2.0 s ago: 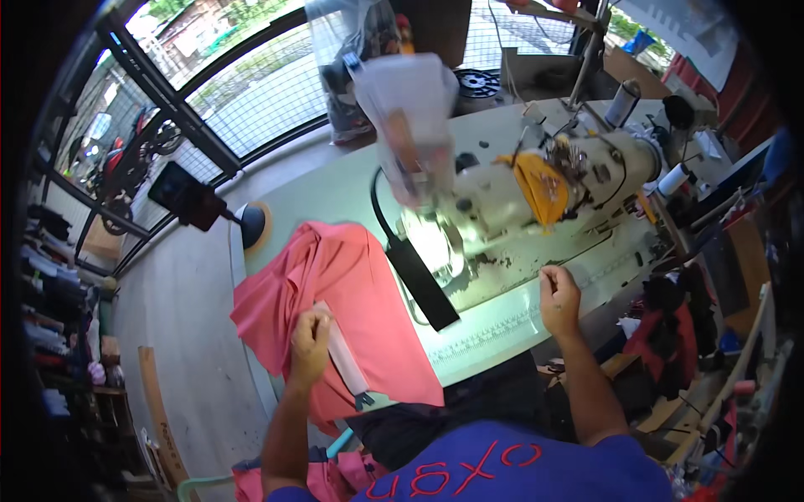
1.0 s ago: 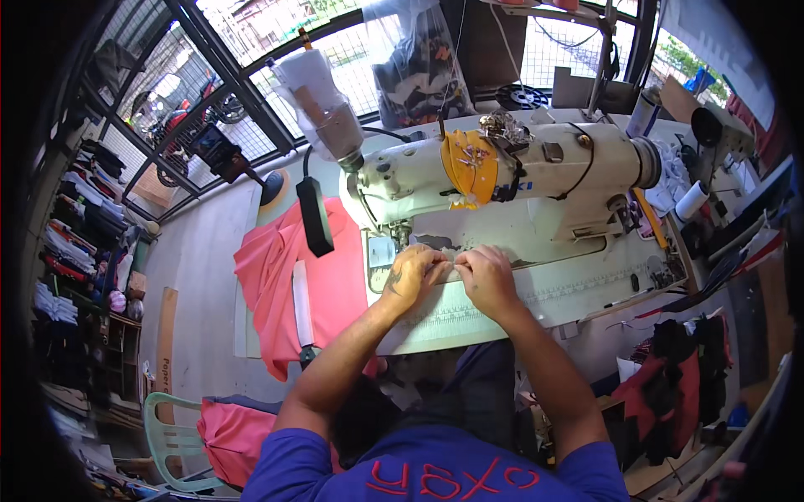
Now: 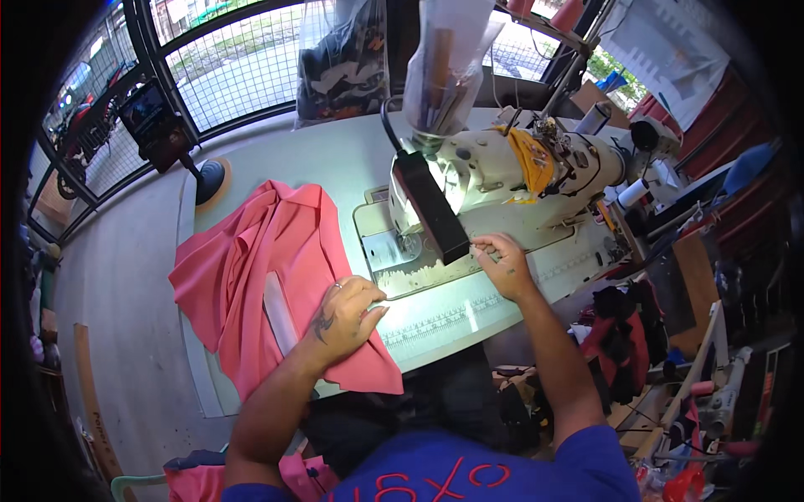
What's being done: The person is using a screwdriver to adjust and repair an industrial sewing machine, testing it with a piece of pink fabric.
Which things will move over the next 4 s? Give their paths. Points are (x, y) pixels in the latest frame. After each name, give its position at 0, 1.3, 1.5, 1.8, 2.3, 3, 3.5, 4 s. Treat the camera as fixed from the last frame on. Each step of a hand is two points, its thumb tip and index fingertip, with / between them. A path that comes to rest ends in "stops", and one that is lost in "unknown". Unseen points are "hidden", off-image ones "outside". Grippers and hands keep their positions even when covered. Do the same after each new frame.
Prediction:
small metal machine part: hidden (472, 242) (469, 275) (464, 332) (465, 344) (469, 356) (472, 359) (469, 370)
left hand: (383, 311)/(382, 297) (450, 259)/(443, 254) (461, 285)/(454, 289) (458, 332)/(458, 336) (462, 347)/(465, 346) (467, 357)/(465, 359) (469, 363)/(468, 363) (467, 371)/(465, 373)
right hand: (481, 251)/(477, 242) (481, 251)/(479, 246) (480, 286)/(478, 280) (470, 334)/(469, 326) (470, 343)/(470, 340) (472, 355)/(471, 353) (475, 359)/(475, 355) (473, 369)/(472, 366)

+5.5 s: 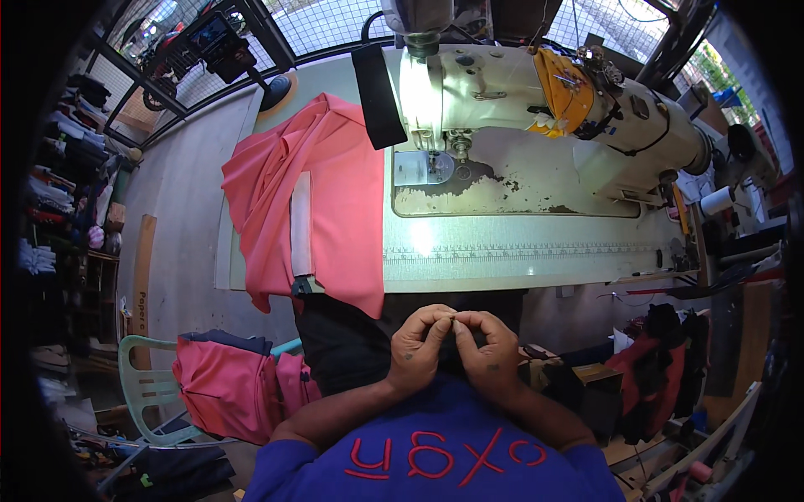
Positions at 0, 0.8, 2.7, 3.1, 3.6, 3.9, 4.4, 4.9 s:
left hand: (446, 322)/(452, 318) (446, 313)/(452, 311) (454, 266)/(452, 247) (361, 230)/(357, 206) (356, 228)/(357, 212) (331, 209)/(337, 196) (294, 228)/(295, 208) (387, 171)/(391, 163)
right hand: (460, 324)/(460, 317) (459, 321)/(456, 318) (496, 245)/(492, 256) (529, 186)/(530, 182) (564, 265)/(564, 265) (566, 384)/(570, 384) (536, 412)/(535, 412) (565, 438)/(577, 432)

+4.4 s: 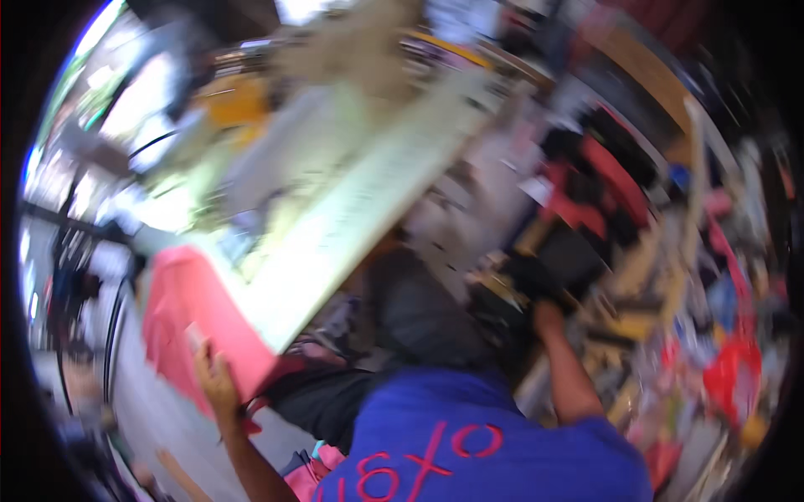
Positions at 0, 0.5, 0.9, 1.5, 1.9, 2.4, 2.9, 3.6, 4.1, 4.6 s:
yellow and black screwdriver: hidden (542, 299) (436, 281) (219, 237) hidden hidden hidden hidden hidden (185, 254)
left hand: (215, 357)/(205, 343) (219, 265)/(218, 256) (242, 245)/(242, 230) (255, 237)/(254, 230) (251, 238)/(250, 232) (252, 238)/(253, 235) (254, 236)/(252, 232) (255, 238)/(253, 236) (263, 244)/(262, 238) (213, 244)/(216, 243)
right hand: (537, 310)/(536, 311) (559, 311)/(565, 297) (265, 228)/(254, 222) (238, 241)/(244, 234) (229, 241)/(243, 240) (233, 241)/(236, 238) (230, 250)/(230, 227) (224, 265)/(224, 254) (225, 272)/(226, 252) (264, 240)/(273, 233)

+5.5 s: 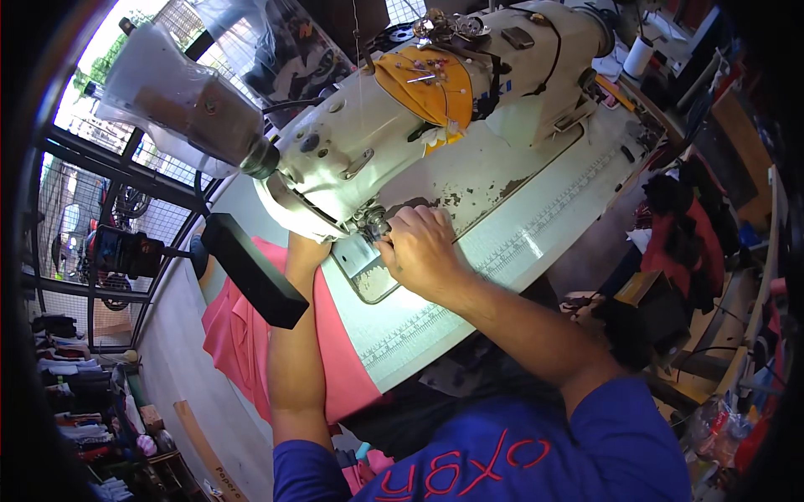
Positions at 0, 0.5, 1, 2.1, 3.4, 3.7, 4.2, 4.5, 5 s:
left hand: (337, 218)/(335, 200) (336, 221)/(335, 206) (339, 221)/(339, 205) (343, 218)/(345, 201) (344, 218)/(348, 203) (340, 218)/(341, 203) (354, 215)/(348, 200) stops
right hand: (382, 243)/(394, 242) (383, 244)/(393, 240) (384, 243)/(391, 240) (388, 246)/(390, 242) (388, 244)/(392, 240) (389, 243)/(388, 242) (439, 172)/(443, 168) (464, 170)/(464, 163) (484, 191)/(484, 183)

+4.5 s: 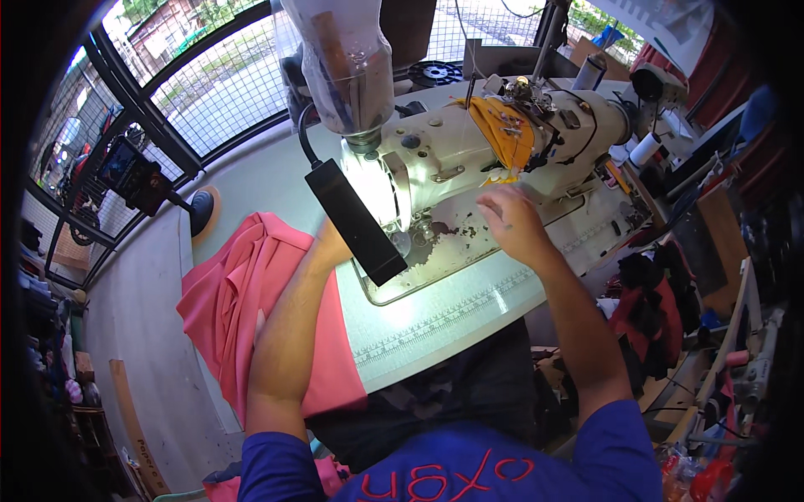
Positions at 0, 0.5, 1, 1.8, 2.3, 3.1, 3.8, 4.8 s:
yellow and black screwdriver: hidden hidden (360, 140) (369, 142) (369, 143) (342, 151) (423, 261) hidden
left hand: (374, 222)/(372, 207) (378, 224)/(372, 207) (379, 211)/(386, 214) (380, 211)/(390, 207) (380, 209)/(389, 208) (368, 199)/(378, 192) (415, 278)/(418, 263) (399, 258)/(407, 255)
right hand: (486, 211)/(487, 205) (497, 233)/(498, 226) (426, 258)/(425, 250) (419, 253)/(419, 245) (414, 254)/(418, 250) (453, 260)/(452, 252) (443, 300)/(426, 257) (438, 257)/(425, 236)

